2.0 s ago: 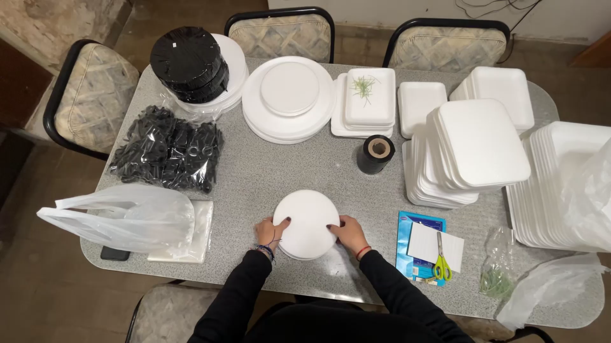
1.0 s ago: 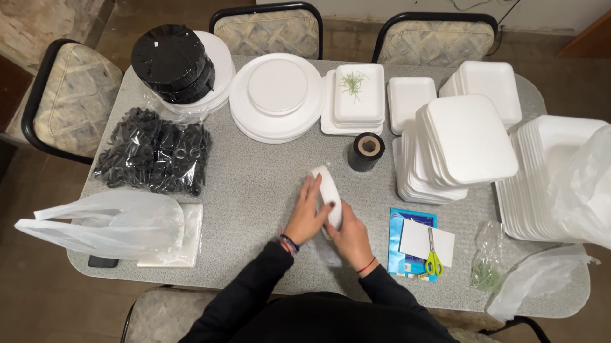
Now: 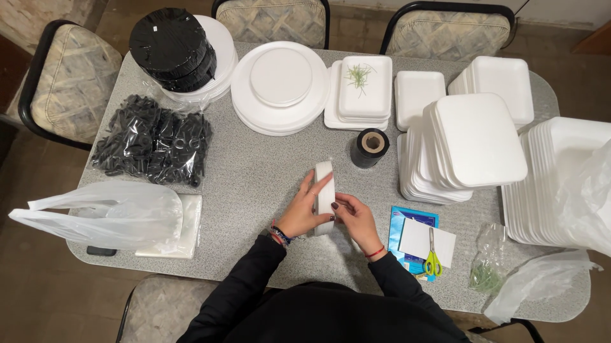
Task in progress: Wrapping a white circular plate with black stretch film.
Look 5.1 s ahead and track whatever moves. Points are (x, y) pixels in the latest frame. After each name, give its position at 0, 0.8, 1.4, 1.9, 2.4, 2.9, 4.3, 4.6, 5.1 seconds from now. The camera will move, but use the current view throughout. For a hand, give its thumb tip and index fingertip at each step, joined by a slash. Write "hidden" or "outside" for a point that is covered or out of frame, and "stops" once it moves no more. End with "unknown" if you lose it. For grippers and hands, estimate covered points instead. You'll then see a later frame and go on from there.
right hand: (337, 205)/(335, 195) (337, 202)/(343, 185) (332, 207)/(345, 183) (335, 199)/(343, 178) (335, 201)/(344, 178) (351, 199)/(343, 182) (326, 203)/(343, 176) (329, 202)/(343, 175) (326, 202)/(338, 178)

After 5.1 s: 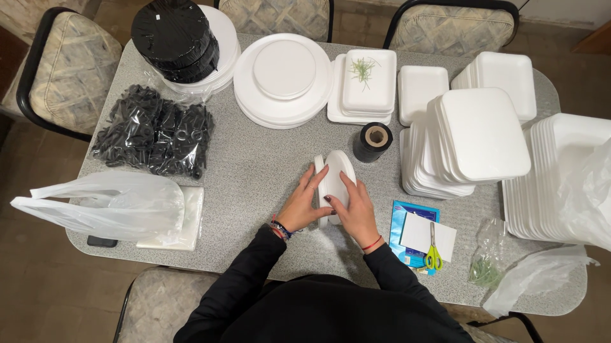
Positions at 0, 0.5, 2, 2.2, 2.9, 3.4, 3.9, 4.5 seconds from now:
left hand: (333, 214)/(325, 166) (333, 214)/(324, 165) (332, 217)/(323, 165) (333, 218)/(324, 166) (333, 218)/(323, 166) (333, 220)/(320, 165) (320, 191)/(311, 161) (319, 189)/(320, 165)
right hand: (330, 197)/(343, 173) (332, 197)/(345, 172) (329, 197)/(340, 171) (326, 199)/(340, 171) (330, 196)/(335, 177) (325, 198)/(334, 176) (340, 194)/(361, 166) (330, 196)/(341, 171)

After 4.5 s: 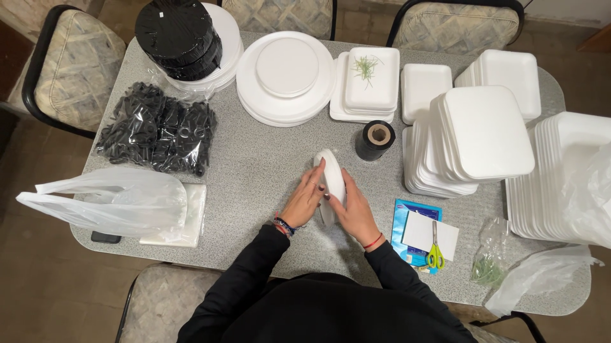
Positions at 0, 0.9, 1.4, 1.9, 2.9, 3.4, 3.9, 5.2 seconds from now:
stack of small white round foam plates: (330, 185) (327, 197) (328, 202) (314, 224) (322, 229) stops
roll of black stretch film: (375, 140) (375, 140) (375, 140) (375, 140) (335, 189) (326, 194) (323, 189) (324, 199)
left hand: (321, 186)/(322, 162) (307, 203)/(300, 172) (308, 212)/(303, 190) (299, 209)/(291, 198) (333, 203)/(311, 157) (327, 207)/(308, 164) (329, 203)/(299, 158) (305, 195)/(317, 186)
right hand: (332, 194)/(343, 169) (349, 204)/(356, 178) (340, 212)/(349, 182) (351, 191)/(365, 183) (334, 185)/(352, 148) (362, 200)/(362, 188) (356, 209)/(357, 200) (362, 193)/(364, 181)

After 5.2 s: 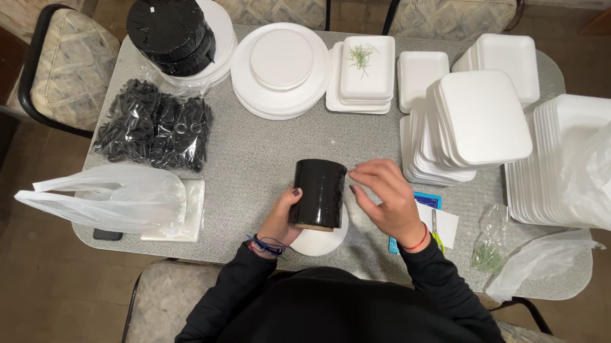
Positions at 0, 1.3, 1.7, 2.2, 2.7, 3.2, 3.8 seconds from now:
roll of black stretch film: (318, 194) (322, 200) (324, 201) (323, 200) (327, 193) (330, 194) (298, 193)
left hand: (299, 191)/(312, 182) (318, 208)/(304, 158) (325, 219)/(307, 158) (324, 215)/(313, 167) (334, 204)/(317, 164) (342, 208)/(318, 167) (263, 188)/(305, 179)
right hand: (353, 187)/(354, 174) (363, 180)/(345, 183) (361, 186)/(352, 179) (358, 195)/(352, 191) (359, 175)/(340, 182) (357, 172)/(345, 173) (354, 160)/(352, 171)

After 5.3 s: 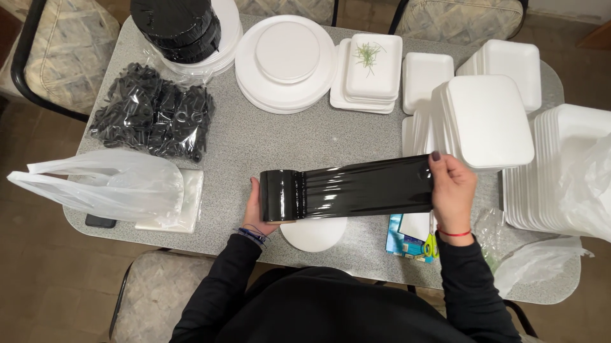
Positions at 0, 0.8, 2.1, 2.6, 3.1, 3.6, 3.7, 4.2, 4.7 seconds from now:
roll of black stretch film: (280, 195) (270, 199) (234, 185) (225, 154) (229, 147) stops
left hand: (251, 177)/(283, 179) (242, 182)/(274, 184) (224, 179)/(235, 180) (235, 151)/(211, 139) (240, 147)/(212, 133) (243, 147)/(214, 133) stops
right hand: (435, 155)/(425, 164) (473, 161)/(462, 166) (469, 177)/(459, 178) (408, 155)/(405, 162) (394, 147)/(394, 155) (389, 148)/(389, 158) stops

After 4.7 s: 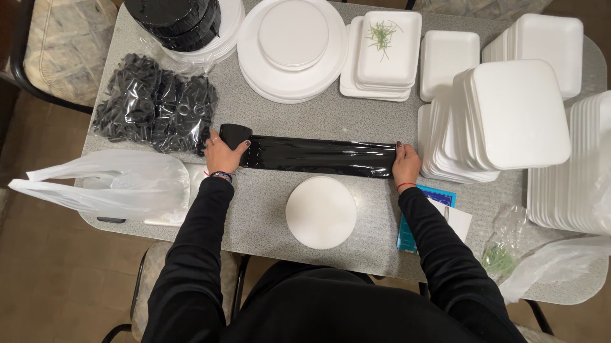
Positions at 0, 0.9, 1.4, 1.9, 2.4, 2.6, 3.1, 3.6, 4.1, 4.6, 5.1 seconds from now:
stack of small white round foam plates: (321, 212) (321, 211) (320, 214) (312, 211) (306, 149) stops
left hand: (248, 143)/(210, 129) (321, 209)/(300, 175) (320, 213)/(295, 177) (299, 195)/(290, 177) (283, 146)/(277, 140) (286, 147)/(278, 143) (293, 150)/(270, 134) (343, 171)/(342, 153) (306, 163)/(278, 136) (296, 163)/(268, 138) (297, 166)/(279, 140)
right hand: (400, 142)/(399, 152) (398, 141)/(398, 150) (398, 141)/(398, 149) (398, 142)/(397, 151) (397, 143)/(396, 152) (395, 143)/(395, 152) (395, 143)/(395, 152) (396, 142)/(396, 151) (397, 141)/(396, 151) (381, 129)/(379, 141) (374, 128)/(371, 141)

